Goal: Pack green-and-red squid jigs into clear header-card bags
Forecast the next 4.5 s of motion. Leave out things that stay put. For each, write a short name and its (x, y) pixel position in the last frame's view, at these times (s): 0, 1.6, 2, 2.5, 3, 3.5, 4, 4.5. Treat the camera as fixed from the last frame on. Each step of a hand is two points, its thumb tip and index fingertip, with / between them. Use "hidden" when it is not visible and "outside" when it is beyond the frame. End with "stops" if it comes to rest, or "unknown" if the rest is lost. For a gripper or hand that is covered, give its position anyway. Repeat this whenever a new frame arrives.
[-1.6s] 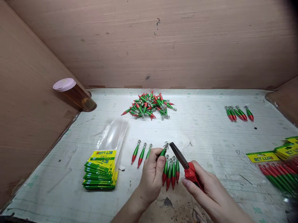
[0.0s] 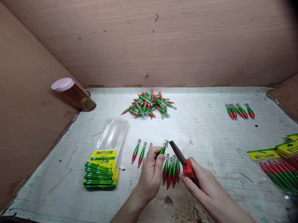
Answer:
green-and-red squid jig: (162, 151) (165, 147) (161, 149) (160, 151) (159, 153) (157, 154) (157, 155) (160, 151)
red-handled pliers: (187, 167) (187, 157) (183, 162) (185, 164) (185, 167) (185, 169) (186, 169) (189, 170)
left hand: (161, 155)/(165, 154) (171, 151)/(163, 145) (162, 150)/(163, 147) (163, 153)/(162, 150) (162, 155)/(161, 152) (160, 155)/(158, 153) (159, 156)/(160, 152) (162, 155)/(162, 150)
right hand: (181, 172)/(185, 180) (183, 171)/(189, 168) (179, 167)/(186, 173) (179, 169)/(187, 178) (180, 172)/(187, 182) (179, 174)/(186, 184) (180, 173)/(186, 183) (186, 176)/(188, 185)

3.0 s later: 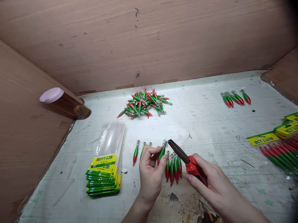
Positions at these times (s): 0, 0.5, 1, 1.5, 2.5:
right hand: (186, 171)/(195, 180) (185, 173)/(193, 183) (186, 172)/(193, 181) (193, 175)/(196, 184) (183, 169)/(188, 178)

